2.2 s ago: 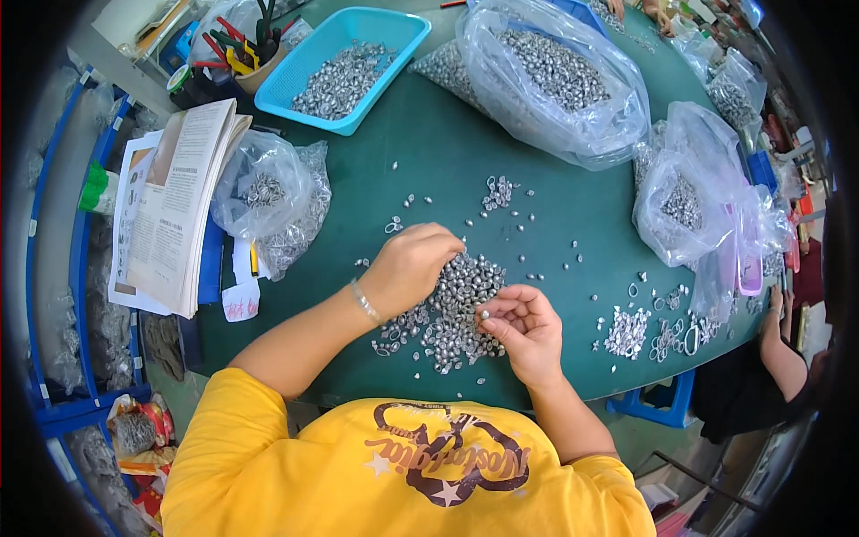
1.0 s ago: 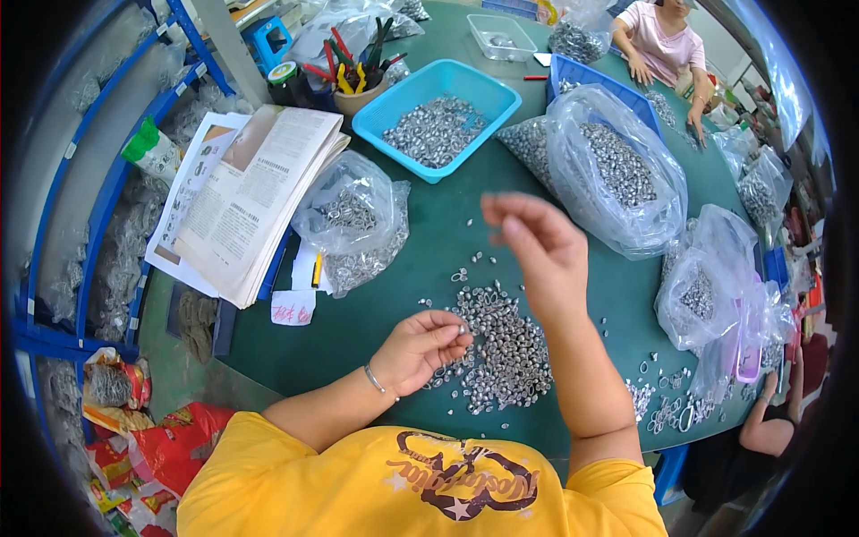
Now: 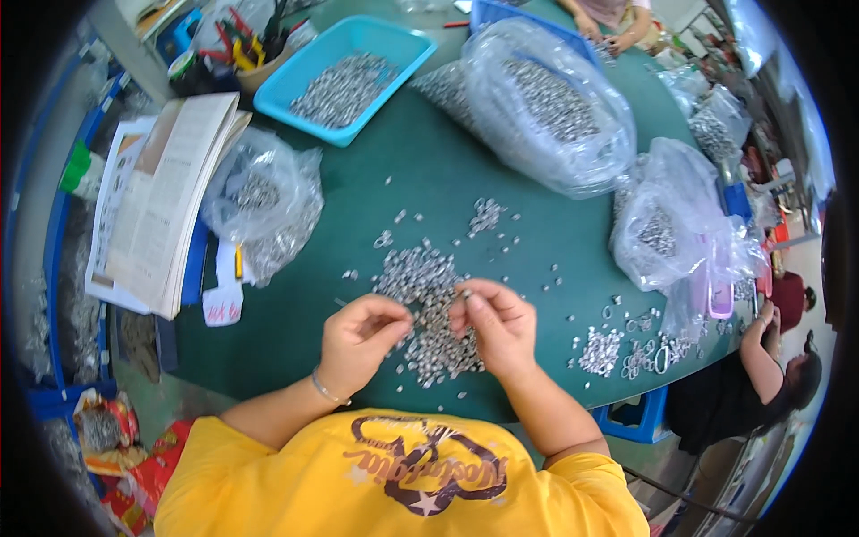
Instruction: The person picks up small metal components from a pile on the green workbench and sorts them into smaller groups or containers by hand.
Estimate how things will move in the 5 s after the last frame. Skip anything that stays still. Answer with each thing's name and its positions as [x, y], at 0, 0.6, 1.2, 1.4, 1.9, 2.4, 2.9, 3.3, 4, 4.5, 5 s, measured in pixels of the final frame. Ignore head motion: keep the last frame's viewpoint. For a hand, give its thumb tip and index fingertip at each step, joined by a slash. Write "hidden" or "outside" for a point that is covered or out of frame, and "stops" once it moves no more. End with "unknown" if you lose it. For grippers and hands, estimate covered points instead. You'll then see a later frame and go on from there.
handful of small silver metal pieces: hidden hidden hidden hidden hidden hidden hidden hidden [515, 278] [529, 264] [543, 249]
small silver metal piece: hidden hidden hidden [424, 345] [433, 350] [468, 323] hidden hidden hidden hidden hidden
left hand: [404, 326]/[402, 315] [380, 347]/[381, 328] [377, 341]/[379, 331] [391, 348]/[394, 336] [420, 358]/[423, 351] [407, 346]/[407, 339] [395, 341]/[399, 321] [422, 347]/[426, 295] stops
right hand: [473, 296]/[462, 286] [463, 344]/[457, 316] [431, 352]/[415, 334] [430, 352]/[429, 341] [433, 359]/[437, 347] [463, 334]/[468, 317] [530, 228]/[529, 213] [507, 255]/[505, 246] [523, 276]/[519, 268] [517, 238]/[523, 232] [551, 244]/[544, 239]

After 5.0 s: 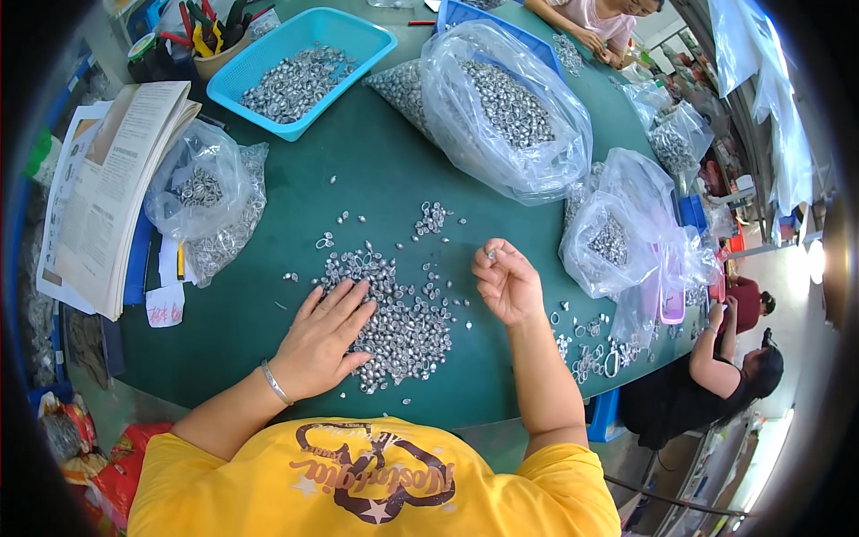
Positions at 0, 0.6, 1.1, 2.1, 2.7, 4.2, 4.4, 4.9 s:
handful of small silver metal pieces: [491, 255] [495, 240] hidden hidden hidden hidden hidden [480, 285]
right hand: [499, 251]/[493, 245] [490, 223]/[483, 225] [517, 248]/[513, 253] [512, 271]/[514, 269] [527, 321]/[526, 325] [444, 280]/[445, 272] [459, 275]/[454, 275] [474, 261]/[467, 264]

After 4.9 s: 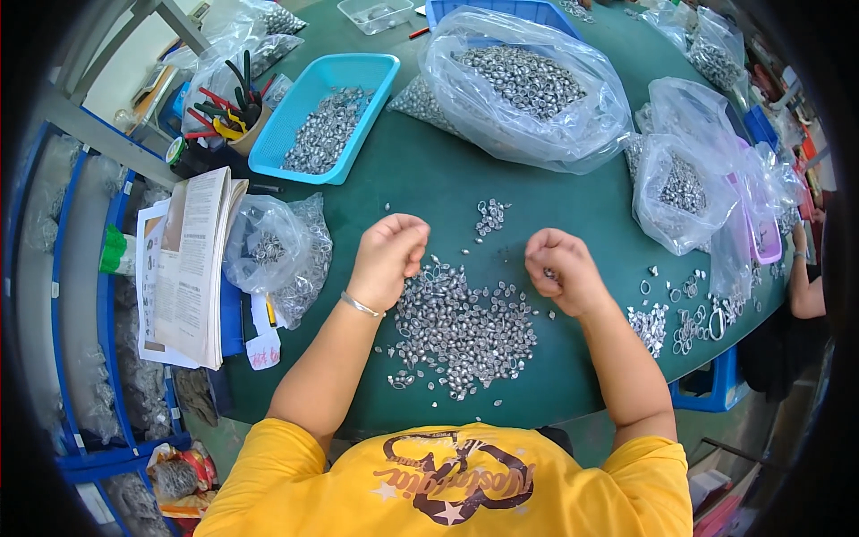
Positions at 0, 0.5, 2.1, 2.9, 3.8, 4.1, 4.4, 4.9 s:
handful of small silver metal pieces: [549, 273] hidden [557, 275] [556, 277] [543, 242] hidden hidden hidden
handful of small silver metal pieces: hidden [447, 235] [462, 224] [452, 217] hidden hidden hidden hidden
left hand: [423, 229]/[425, 229] [452, 217]/[446, 217] [477, 230]/[466, 225] [465, 189]/[467, 200] [470, 225]/[470, 227] [385, 196]/[386, 193] [393, 212]/[384, 208] [369, 211]/[375, 217]
right hand: [538, 250]/[532, 255] [577, 245]/[571, 264] [561, 248]/[555, 263] [559, 251]/[554, 266] [530, 219]/[526, 226] [493, 230]/[494, 226] [517, 220]/[515, 221] [427, 230]/[426, 224]

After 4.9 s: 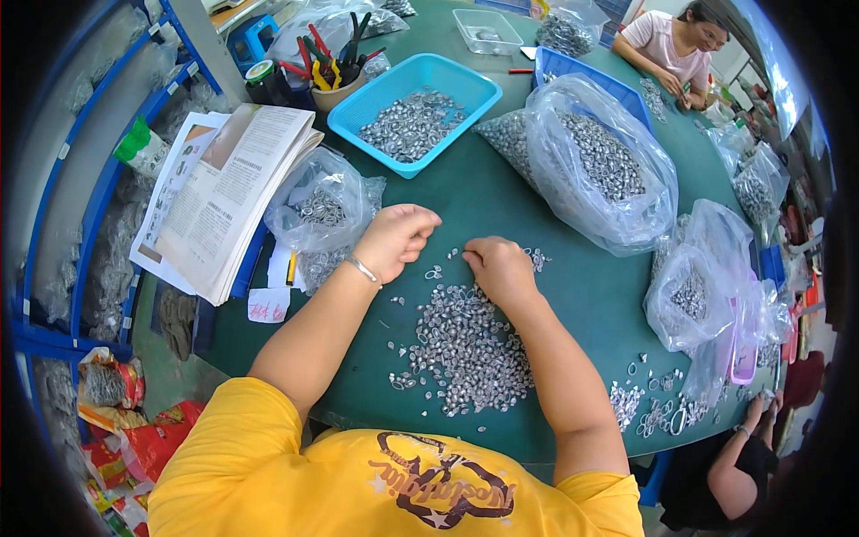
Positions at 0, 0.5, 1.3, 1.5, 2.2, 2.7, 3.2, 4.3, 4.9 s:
handful of small silver metal pieces: hidden hidden hidden hidden [410, 268] [455, 261] [497, 254] hidden hidden
left hand: [433, 215]/[435, 222] [451, 255]/[445, 247] [439, 267]/[434, 263] [422, 242]/[425, 243] [438, 272]/[439, 273] [432, 282]/[434, 279] [505, 260]/[506, 253] [528, 254]/[529, 252] [510, 258]/[513, 256]
right hand: [471, 252]/[472, 246] [464, 251]/[464, 243] [554, 271]/[556, 265] [544, 283]/[547, 279] [548, 272]/[549, 266] [539, 272]/[544, 268] [538, 267]/[540, 261] [539, 281]/[539, 275] [547, 275]/[543, 276]

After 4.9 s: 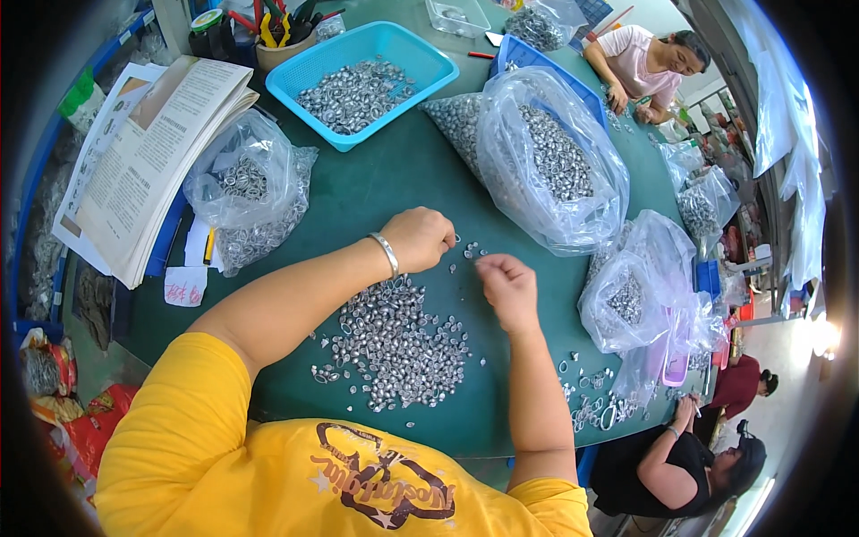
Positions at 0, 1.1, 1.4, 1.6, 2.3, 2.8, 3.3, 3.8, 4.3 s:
silver ring with a setting: [468, 254] [468, 248] [458, 238] stops
handful of small silver metal pieces: hidden hidden hidden hidden [507, 341] [507, 347] [507, 352] [507, 357] [507, 365]
left hand: [443, 245]/[446, 244] [458, 256]/[457, 251] [459, 259]/[456, 260] [436, 272]/[433, 277] [429, 303]/[429, 299] [436, 312]/[435, 309] [430, 324]/[432, 321] [425, 309]/[431, 313] [438, 333]/[439, 328]
right hand: [481, 267]/[477, 267] [478, 245]/[476, 239] [509, 254]/[505, 256] [476, 307]/[473, 309] [510, 322]/[500, 322] [470, 318]/[466, 320] [481, 330]/[473, 330] [501, 332]/[497, 337] [494, 342]/[490, 342]

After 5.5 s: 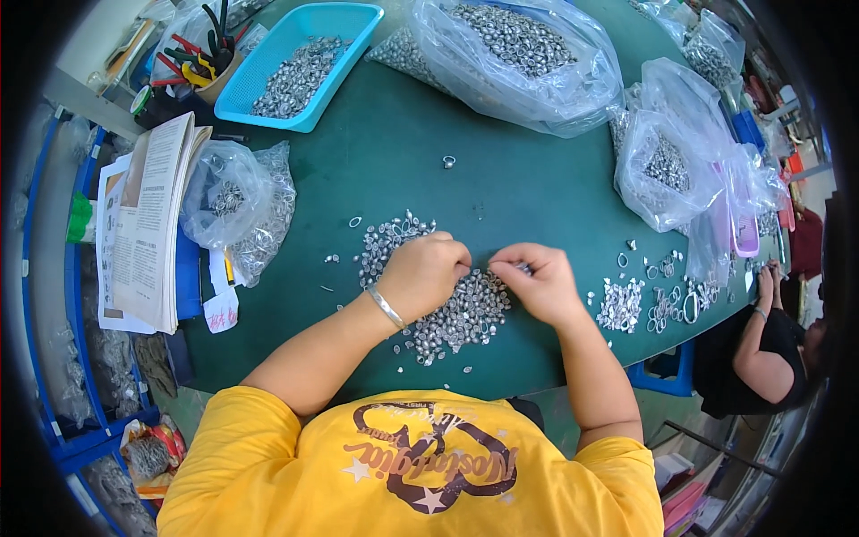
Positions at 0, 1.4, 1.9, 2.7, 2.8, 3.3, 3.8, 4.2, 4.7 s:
handful of small silver metal pieces: [525, 268] [555, 284] [549, 297] [526, 289] [522, 288] [532, 290] [529, 278] [602, 244] [680, 202]
left hand: [462, 267]/[462, 262] [469, 270]/[469, 266] [477, 286]/[475, 278] [479, 290]/[479, 286] [477, 288]/[475, 285] [468, 265]/[463, 267] [446, 238]/[449, 246] [501, 290]/[508, 273] [413, 260]/[424, 248]
right hand: [499, 263]/[498, 263] [558, 266]/[553, 265] [542, 273]/[538, 278] [499, 281]/[496, 273] [502, 280]/[498, 277] [509, 283]/[506, 279] [502, 272]/[498, 275] [465, 239]/[446, 247] [706, 179]/[694, 187]

